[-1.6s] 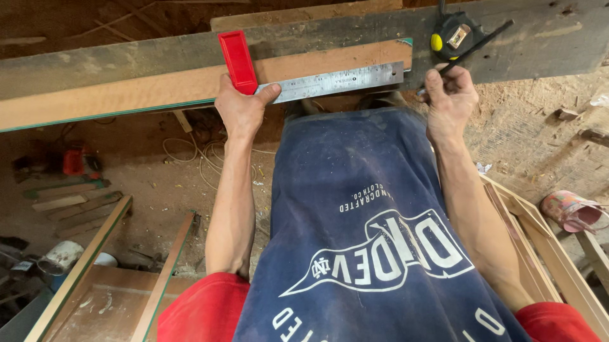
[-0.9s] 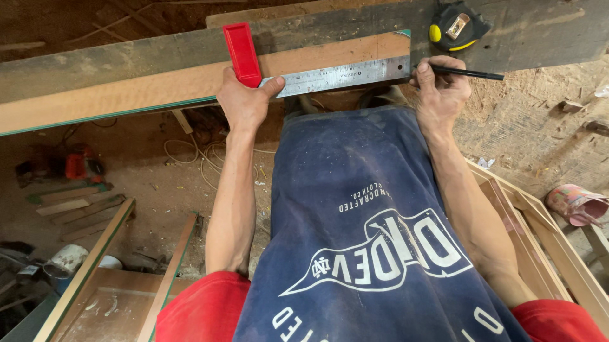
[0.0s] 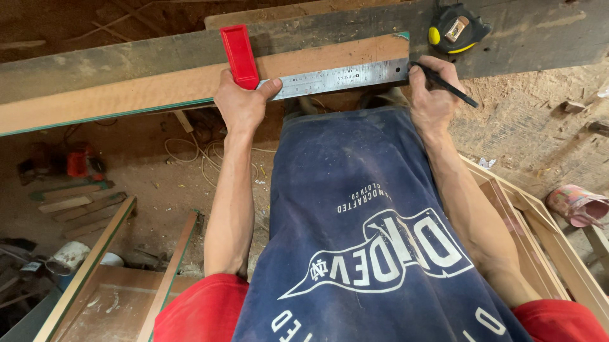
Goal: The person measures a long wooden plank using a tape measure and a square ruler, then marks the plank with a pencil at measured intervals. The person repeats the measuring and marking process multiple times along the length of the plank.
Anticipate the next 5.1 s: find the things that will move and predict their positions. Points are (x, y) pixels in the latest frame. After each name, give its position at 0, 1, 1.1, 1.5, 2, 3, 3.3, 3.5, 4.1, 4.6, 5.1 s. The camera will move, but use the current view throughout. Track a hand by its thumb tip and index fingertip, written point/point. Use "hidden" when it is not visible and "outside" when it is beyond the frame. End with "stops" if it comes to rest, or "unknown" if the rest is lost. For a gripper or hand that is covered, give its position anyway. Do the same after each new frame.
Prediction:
steel try square with red handle: (303, 84) (303, 84) (303, 84) (302, 84) (301, 83) (299, 68) (325, 24) (336, 20) (338, 14) (335, 10) (341, 9)
black marking pencil: (444, 85) (440, 85) (440, 84) (438, 87) (437, 87) (346, 104) (361, 99) (363, 89) (389, 82) (376, 63) (377, 59)
left hand: (278, 81)/(247, 75) (277, 82)/(248, 77) (277, 82)/(247, 77) (276, 81)/(247, 75) (276, 82)/(246, 75) (279, 54)/(265, 48) outside/(272, 8) outside (312, 0)/outside stops
right hand: (416, 66)/(424, 58) (413, 65)/(417, 62) (413, 65)/(417, 62) (411, 67)/(416, 64) (412, 67)/(417, 65) (332, 95)/(338, 79) (362, 74)/(362, 72) (362, 66)/(361, 66) (383, 57)/(383, 48) (367, 46)/(369, 40) (366, 43)/(371, 37)

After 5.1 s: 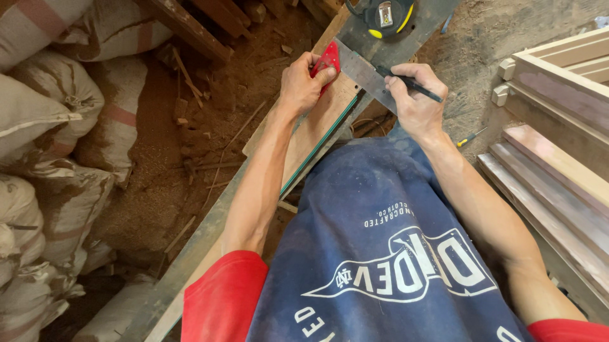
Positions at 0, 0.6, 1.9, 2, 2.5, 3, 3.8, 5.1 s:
steel try square with red handle: (357, 66) (358, 69) (356, 69) (355, 71) (353, 70) (357, 67) (362, 71) outside
black marking pencil: (411, 85) (410, 82) (398, 73) (393, 71) (390, 70) (409, 79) (437, 48) (467, 22)
black and yellow tape measure: (387, 15) (387, 15) (387, 15) (387, 15) (387, 15) (387, 15) (387, 15) (418, 90)
left hand: (334, 72)/(323, 66) (335, 73)/(324, 66) (337, 73)/(325, 66) (337, 75)/(325, 68) (336, 77)/(324, 69) (338, 74)/(326, 68) (337, 68)/(326, 63) (425, 74)/(415, 72)
right hand: (393, 79)/(395, 71) (391, 77)/(394, 68) (379, 70)/(381, 60) (376, 68)/(378, 59) (372, 67)/(374, 58) (390, 73)/(389, 71) (414, 46)/(420, 49) (444, 56)/(462, 54)

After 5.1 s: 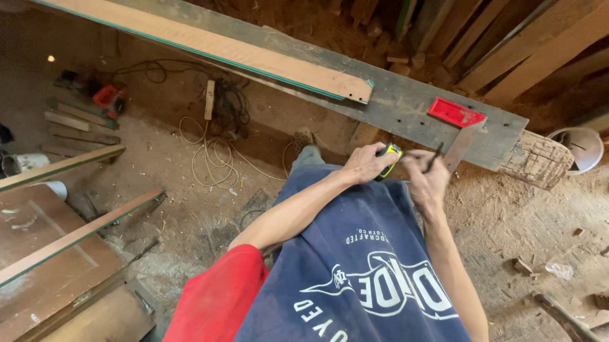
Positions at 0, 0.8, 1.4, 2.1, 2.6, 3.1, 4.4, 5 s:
black marking pencil: (434, 158) (484, 157) (509, 158) (509, 139) (513, 139) (513, 138) stops
black and yellow tape measure: (386, 160) (329, 153) (331, 135) (342, 128) stops
left hand: (397, 157)/(389, 153) (357, 140)/(350, 143) (359, 120)/(350, 117) (368, 110)/(357, 109) (367, 106)/(356, 106) (367, 107)/(355, 108) (368, 106)/(356, 106) (367, 107)/(353, 111)
right hand: (409, 161)/(417, 170) (468, 139)/(476, 156) (479, 138)/(483, 151) (482, 125)/(482, 135) (483, 125)/(482, 130) stops

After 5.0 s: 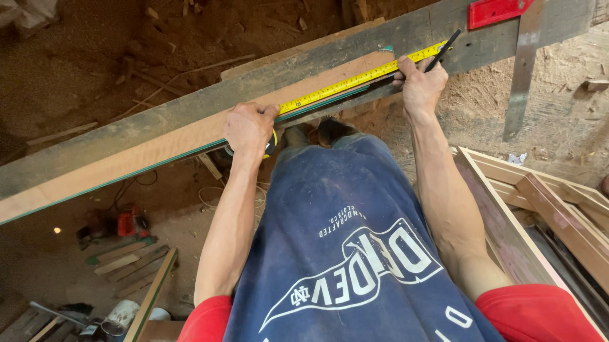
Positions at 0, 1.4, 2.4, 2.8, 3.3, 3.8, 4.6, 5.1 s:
black marking pencil: (442, 52) (325, 91) (320, 70) (372, 66) (232, 118) (237, 120) (191, 159) (127, 166)
black and yellow tape measure: (261, 143) (263, 138) (220, 156) (191, 177) (201, 170) (193, 176) (96, 219) (105, 206)
left hand: (275, 107)/(266, 116) (277, 105)/(264, 113) (231, 131)/(227, 141) (198, 150)/(192, 152) (213, 147)/(207, 149) (196, 156)/(195, 160) (105, 193)/(102, 195) (109, 190)/(106, 191)
right hand: (404, 57)/(407, 61) (315, 103)/(329, 107) (321, 86)/(329, 86) (367, 93)/(374, 97) (234, 139)/(243, 136) (241, 134)/(248, 132) (199, 174)/(181, 148) (133, 181)/(138, 181)

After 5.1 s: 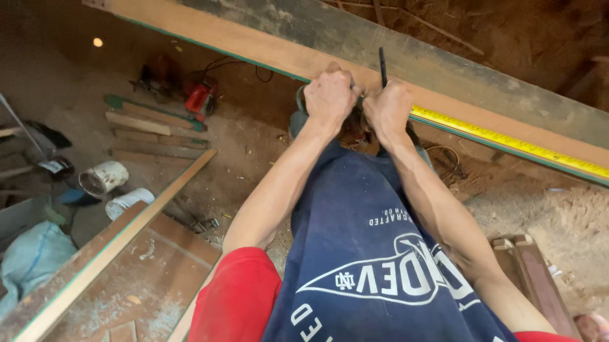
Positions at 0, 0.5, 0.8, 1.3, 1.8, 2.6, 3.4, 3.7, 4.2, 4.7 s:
black marking pencil: (383, 70) (479, 67) (513, 71) (323, 22) (301, 20) (379, 41) (351, 44) stops
black and yellow tape measure: (322, 100) (260, 69) (258, 57) (237, 50) (225, 51) (202, 40) (205, 39) stops
left hand: (361, 87)/(349, 85) (278, 47)/(269, 45) (285, 35)/(276, 33) (275, 33)/(262, 33) (275, 39)/(265, 36) (251, 27)/(242, 25) (257, 31)/(247, 27) stops
right hand: (374, 90)/(378, 93) (457, 85)/(464, 91) (486, 91)/(496, 105) (310, 46)/(321, 49) (297, 43)/(305, 40) (365, 59)/(372, 67) (322, 49)/(325, 45) stops

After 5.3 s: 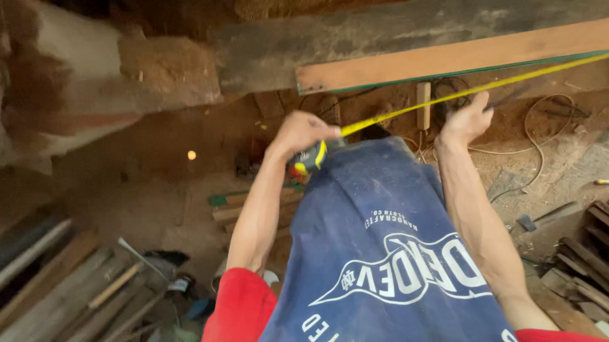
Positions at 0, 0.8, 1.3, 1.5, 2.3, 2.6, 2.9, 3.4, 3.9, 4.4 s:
steel try square with red handle: hidden hidden hidden hidden outside outside outside outside outside (397, 136)
black marking pencil: (501, 101) (382, 104) (413, 119) (419, 120) outside outside outside outside outside (419, 55)
black and yellow tape measure: (309, 155) (315, 157) (217, 91) (217, 91) hidden hidden hidden hidden hidden hidden
left hand: (337, 134)/(327, 134) (328, 119)/(316, 106) (280, 59)/(246, 44) (326, 87)/(308, 78) outside outside outside outside outside (454, 122)/(439, 122)
right hand: (486, 90)/(472, 91) (347, 119)/(365, 127) (385, 125)/(390, 142) (394, 129)/(399, 142) outside outside outside outside outside (417, 80)/(435, 74)

